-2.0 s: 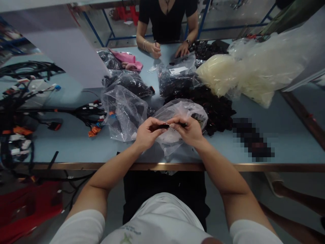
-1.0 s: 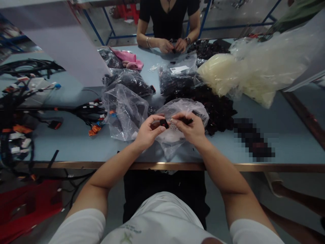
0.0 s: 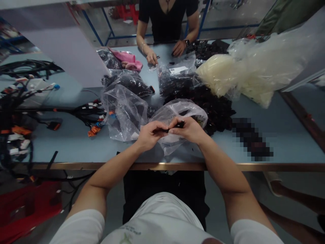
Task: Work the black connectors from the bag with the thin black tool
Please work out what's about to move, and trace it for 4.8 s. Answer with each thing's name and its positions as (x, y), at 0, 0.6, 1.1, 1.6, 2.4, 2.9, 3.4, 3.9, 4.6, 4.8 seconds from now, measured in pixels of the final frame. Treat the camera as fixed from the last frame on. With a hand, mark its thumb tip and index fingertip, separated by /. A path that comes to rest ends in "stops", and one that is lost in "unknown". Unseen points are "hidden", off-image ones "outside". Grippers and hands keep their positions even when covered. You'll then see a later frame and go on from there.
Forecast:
thin black tool: (178, 125) (180, 123) hidden hidden hidden (182, 122) (179, 127) (176, 126) (183, 124) (186, 122)
left hand: (169, 134)/(166, 129) (165, 128)/(161, 122) (165, 129)/(163, 125) (164, 129)/(163, 124) (165, 129)/(162, 125) (165, 130)/(162, 125) (166, 131)/(163, 124) (168, 135)/(169, 131) (166, 131)/(164, 121) (167, 130)/(164, 124)
right hand: (166, 131)/(170, 129) (174, 122)/(171, 120) (174, 127)/(171, 125) (174, 127)/(171, 123) unknown

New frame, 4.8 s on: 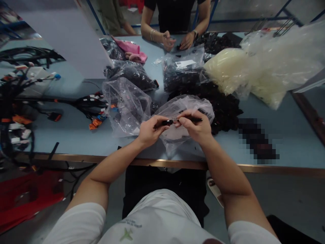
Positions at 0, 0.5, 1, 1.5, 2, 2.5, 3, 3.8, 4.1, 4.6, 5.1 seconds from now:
thin black tool: (192, 119) (190, 121) (188, 125) (188, 125) (188, 124) (187, 125) (191, 125) (193, 122) (214, 135) (206, 135) (199, 128)
black connector: (167, 123) (167, 124) (167, 125) (167, 124) (167, 125) (167, 125) (167, 125) (167, 123) (192, 136) hidden hidden
left hand: (170, 127)/(167, 120) (170, 128)/(168, 122) (171, 128)/(168, 123) (169, 127)/(169, 122) (169, 128)/(168, 122) (170, 128)/(169, 122) (169, 127)/(169, 121) (170, 128)/(167, 121) (165, 139)/(165, 128) (134, 108)/(132, 107) (142, 111)/(148, 105)
right hand: (180, 118)/(178, 120) (175, 120)/(178, 123) (175, 125)/(177, 125) (176, 126)/(177, 126) (175, 124)/(175, 125) (174, 124)/(175, 126) (177, 123)/(177, 125) (181, 119)/(177, 123) (193, 140)/(191, 135) (191, 125)/(193, 131) (182, 125)/(179, 123)

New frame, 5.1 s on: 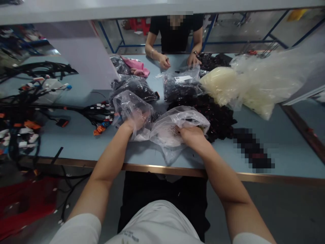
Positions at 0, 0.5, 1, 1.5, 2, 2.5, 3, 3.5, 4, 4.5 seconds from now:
thin black tool: (196, 135) (191, 131) (187, 127) (189, 129) (186, 131) (184, 132) (182, 134) (187, 130) stops
black connector: hidden (112, 105) (163, 127) (167, 131) (166, 130) (166, 131) (164, 129) (167, 128) (168, 130) (168, 130)
left hand: (144, 119)/(149, 114) (122, 105)/(117, 99) (168, 129)/(164, 124) (170, 133)/(169, 129) (169, 132)/(170, 127) (170, 132)/(170, 128) (170, 130)/(167, 127) (170, 132)/(167, 127) (171, 134)/(167, 123) (172, 133)/(167, 127)
right hand: (181, 133)/(178, 131) (180, 131)/(178, 130) (178, 127)/(175, 126) (175, 127)/(174, 128) (175, 130)/(169, 129) (174, 130)/(168, 130) (172, 131)/(164, 127) (181, 127)/(175, 124) (177, 132)/(174, 130) (172, 130)/(171, 130)

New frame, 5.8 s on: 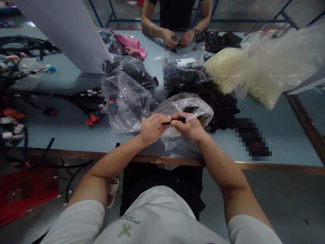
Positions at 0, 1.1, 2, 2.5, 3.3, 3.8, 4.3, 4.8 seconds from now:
thin black tool: (179, 119) (180, 121) (180, 122) (184, 121) (192, 120) (190, 120) stops
left hand: (172, 125)/(169, 123) (176, 134)/(172, 119) (176, 133)/(172, 120) (173, 128)/(169, 121) stops
right hand: (169, 122)/(171, 123) (170, 123)/(173, 124) (171, 126)/(173, 127) (176, 117)/(174, 119) (178, 117)/(177, 121) (176, 119)/(177, 122) stops

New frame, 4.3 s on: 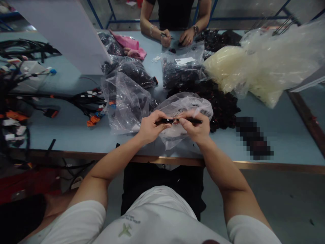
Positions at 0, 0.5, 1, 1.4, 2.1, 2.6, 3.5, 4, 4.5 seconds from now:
thin black tool: (191, 121) (190, 122) (189, 124) (192, 122) (183, 123) (198, 119) (190, 125) (193, 121) (257, 106)
black connector: (167, 121) (168, 122) (168, 123) (168, 122) (167, 122) (168, 122) (168, 125) (168, 123) (237, 90)
left hand: (173, 126)/(167, 120) (173, 126)/(168, 121) (175, 128)/(169, 122) (174, 126)/(168, 121) (174, 127)/(167, 121) (173, 126)/(168, 120) (175, 129)/(170, 123) (174, 128)/(169, 122) (141, 122)/(139, 113)
right hand: (177, 119)/(177, 120) (176, 121)/(177, 121) (174, 122)/(176, 124) (179, 120)/(179, 122) (174, 122)/(170, 121) (183, 117)/(180, 121) (176, 124)/(176, 126) (182, 117)/(178, 120) (242, 95)/(235, 96)

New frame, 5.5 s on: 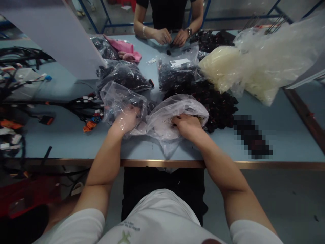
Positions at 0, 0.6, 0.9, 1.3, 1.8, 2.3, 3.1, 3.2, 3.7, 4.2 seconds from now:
thin black tool: hidden hidden hidden (188, 118) (185, 124) stops
black connector: hidden (135, 110) (101, 97) (163, 122) (166, 126) (167, 128) stops
left hand: (136, 118)/(138, 116) (134, 116)/(136, 107) (111, 96)/(97, 91) (168, 129)/(160, 117) (171, 131)/(166, 122) (169, 131)/(171, 126) stops
right hand: (177, 123)/(172, 122) (178, 123)/(174, 119) (178, 121)/(171, 117) (176, 118)/(173, 116) (169, 125)/(169, 124) (169, 130)/(173, 128) (171, 129)/(175, 128) stops

